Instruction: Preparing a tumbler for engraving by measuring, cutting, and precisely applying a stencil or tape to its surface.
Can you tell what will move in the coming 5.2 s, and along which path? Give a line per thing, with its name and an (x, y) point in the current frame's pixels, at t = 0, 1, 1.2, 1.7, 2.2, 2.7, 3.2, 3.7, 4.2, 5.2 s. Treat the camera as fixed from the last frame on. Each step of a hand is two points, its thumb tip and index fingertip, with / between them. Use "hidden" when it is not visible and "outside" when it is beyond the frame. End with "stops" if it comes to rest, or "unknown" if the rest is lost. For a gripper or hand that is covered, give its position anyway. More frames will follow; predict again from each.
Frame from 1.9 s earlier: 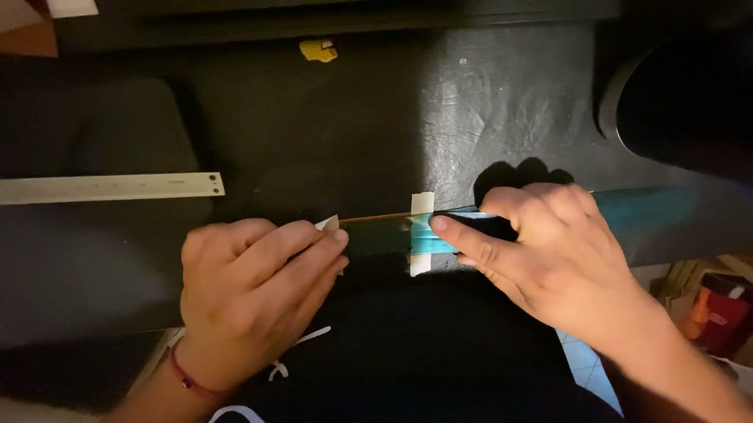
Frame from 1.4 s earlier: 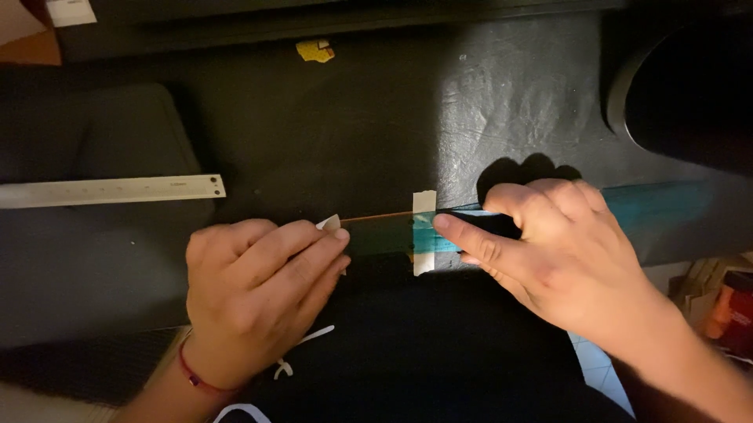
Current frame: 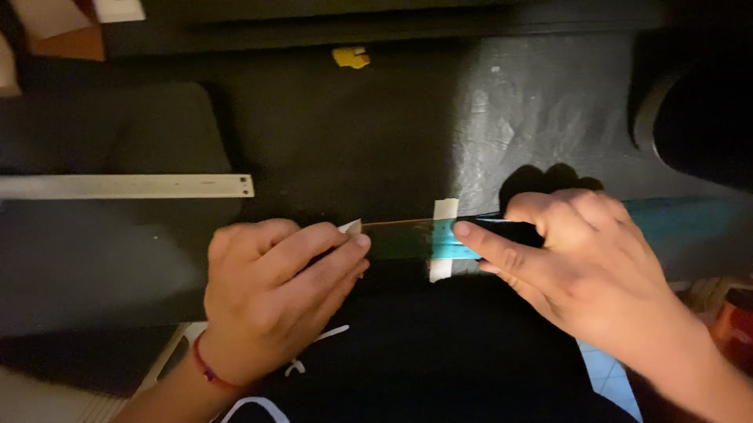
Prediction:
teal transparent ruler: (547, 230) (549, 229) (542, 223) (535, 243) (536, 237) (540, 240) (540, 242) (540, 245) (531, 246) (532, 243)
orange leather piece with taped ends: (399, 237) (400, 242) (400, 247) (402, 256) (397, 253) (394, 247) (393, 244) stops
left hand: (366, 250)/(363, 243) (369, 255)/(367, 248) (369, 258)/(368, 254) (363, 283)/(361, 260) (364, 275)/(352, 281) (361, 270)/(349, 278) (362, 270)/(349, 276) (361, 266)/(352, 273) (366, 265)/(355, 271) (366, 264)/(357, 269)
right hand: (493, 264)/(464, 229) (495, 261)/(463, 229) (494, 258)/(463, 230) (489, 276)/(461, 264) (489, 266)/(460, 265) (485, 262)/(453, 251) (490, 265)/(459, 252) (484, 266)/(458, 250) stops

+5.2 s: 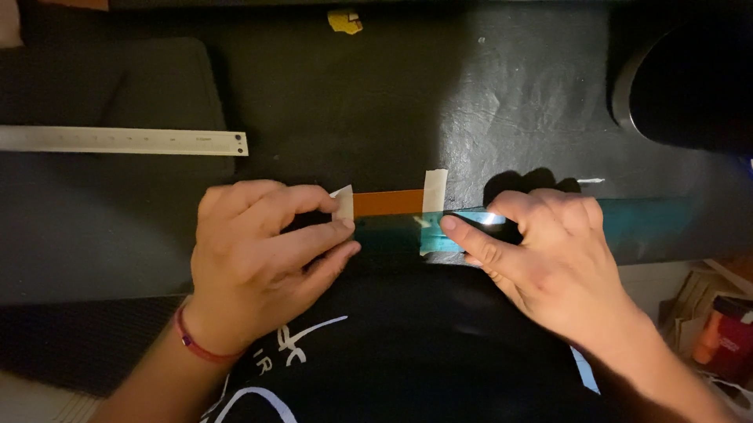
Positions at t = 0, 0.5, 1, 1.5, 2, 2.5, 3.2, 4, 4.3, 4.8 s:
teal transparent ruler: (520, 226) (558, 216) (623, 184) stops
orange leather piece with taped ends: (388, 209) (390, 219) (384, 241) (380, 266) (386, 240) (393, 230) (398, 227) stops
left hand: (357, 232)/(348, 235) (359, 246)/(346, 246) (334, 231)/(323, 199) (343, 253)/(343, 245) (341, 240)/(340, 188) (344, 221)/(349, 177) (362, 213)/(363, 167) (372, 211)/(362, 168) (361, 209)/(357, 172) (355, 205)/(352, 171)
right hand: (473, 247)/(448, 219) (513, 239)/(497, 222) (532, 228)/(545, 187) (422, 245)/(425, 221) (424, 256)/(424, 180) (425, 251)/(420, 183) (434, 213)/(428, 210) (448, 198)/(430, 160) stops

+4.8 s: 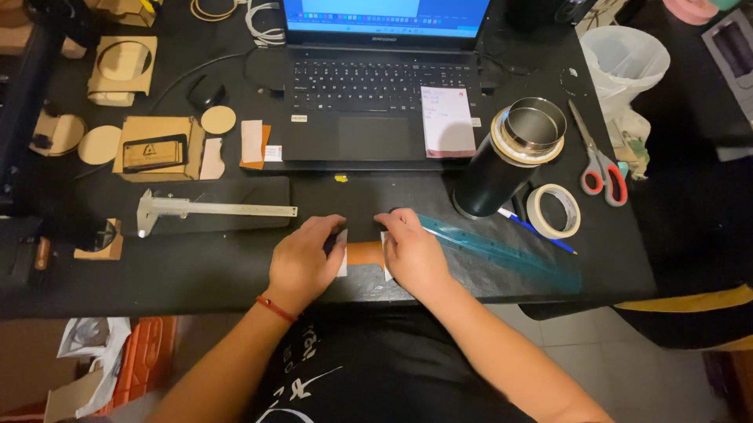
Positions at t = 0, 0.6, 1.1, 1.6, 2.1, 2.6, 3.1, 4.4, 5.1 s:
orange leather piece with taped ends: (365, 253) (363, 255) (361, 255) (361, 256) (363, 258) (358, 235) (340, 256) (347, 247) (347, 261)
left hand: (342, 241)/(342, 220) (342, 248)/(339, 222) (343, 243)/(343, 228) (345, 254)/(340, 216) (344, 256)/(349, 189) (345, 251)/(335, 205) (333, 255)/(333, 246) (339, 245)/(337, 228) (335, 250)/(338, 235)
right hand: (390, 238)/(376, 222) (391, 267)/(392, 243) (392, 243)/(385, 228) (388, 260)/(383, 229) (387, 266)/(379, 247) (373, 253)/(379, 250) (491, 231)/(487, 236) (523, 149)/(546, 119) (528, 148)/(562, 102)

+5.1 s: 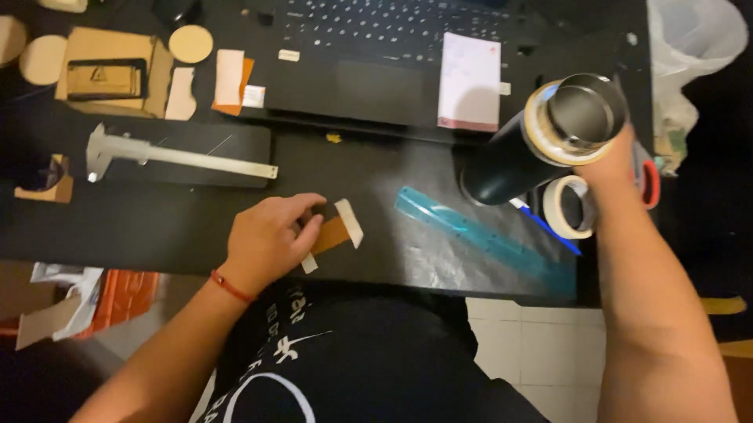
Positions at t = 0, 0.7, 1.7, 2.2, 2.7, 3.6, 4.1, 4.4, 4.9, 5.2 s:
teal transparent ruler: (485, 241) (485, 241) (485, 241) (485, 241) (485, 241) (473, 257) (437, 266) stops
orange leather piece with taped ends: (329, 235) (346, 247) (341, 239) (339, 240) (340, 240) (348, 239) (349, 233) (350, 233) (353, 232) (356, 229)
left hand: (317, 221)/(322, 204) (329, 275)/(350, 223) (307, 242)/(310, 226) (304, 242)/(307, 230) (304, 243)/(308, 229) (307, 238)/(321, 220) (325, 247)/(329, 245) (327, 247)/(331, 244) (330, 245)/(331, 243) (333, 243)/(334, 241)
right hand: (559, 127)/(615, 76) (571, 246)/(559, 246) (602, 141)/(612, 132) (579, 95)/(594, 75) (602, 93)/(612, 72) (460, 257)/(477, 249) (408, 277)/(398, 245) (403, 281)/(391, 249) stops

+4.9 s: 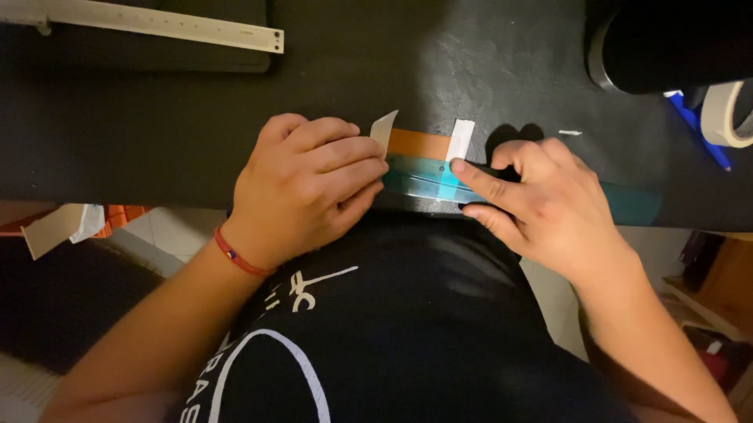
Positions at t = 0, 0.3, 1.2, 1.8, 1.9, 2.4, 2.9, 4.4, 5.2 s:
left hand: (380, 170)/(383, 168) (384, 166)/(387, 164) (391, 158)/(392, 158) (392, 157)/(392, 157) (392, 159)/(392, 158) (387, 174)/(393, 164) (365, 187)/(376, 172) (536, 47)/outside (310, 179)/(309, 144)
right hand: (470, 210)/(459, 169) (469, 210)/(460, 168) (470, 205)/(466, 161) (472, 202)/(463, 158) (472, 202)/(462, 159) (501, 205)/(502, 157) outside outside outside

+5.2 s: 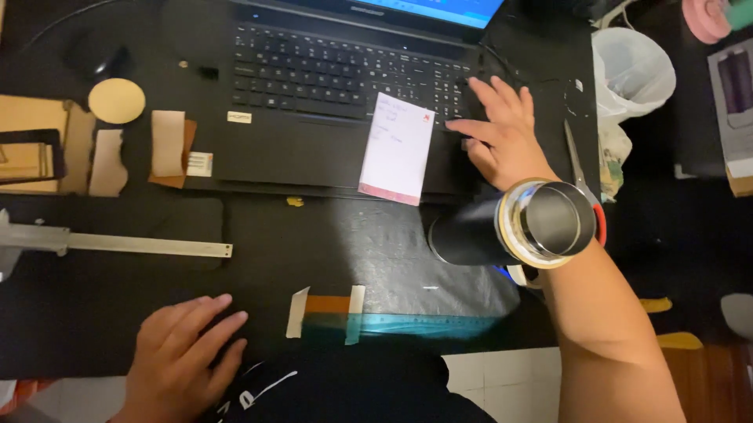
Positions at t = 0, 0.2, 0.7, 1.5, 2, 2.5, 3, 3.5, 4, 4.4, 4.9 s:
left hand: (244, 341)/(245, 316) (250, 341)/(246, 317) (247, 338)/(244, 313) (244, 333)/(245, 316) (243, 333)/(244, 317) (239, 334)/(244, 320) (240, 339)/(244, 323) (239, 337)/(243, 324) (239, 338)/(243, 324) (273, 308)/(271, 277) (320, 173)/(280, 109)
right hand: (473, 141)/(447, 131) (477, 143)/(450, 133) (459, 100)/(448, 74) (506, 139)/(498, 106) (487, 160)/(479, 139) (531, 160)/(547, 128) (517, 172)/(534, 143) (529, 164)/(530, 146) (527, 157)/(527, 145) (530, 157)/(530, 144) (530, 151)/(532, 135)

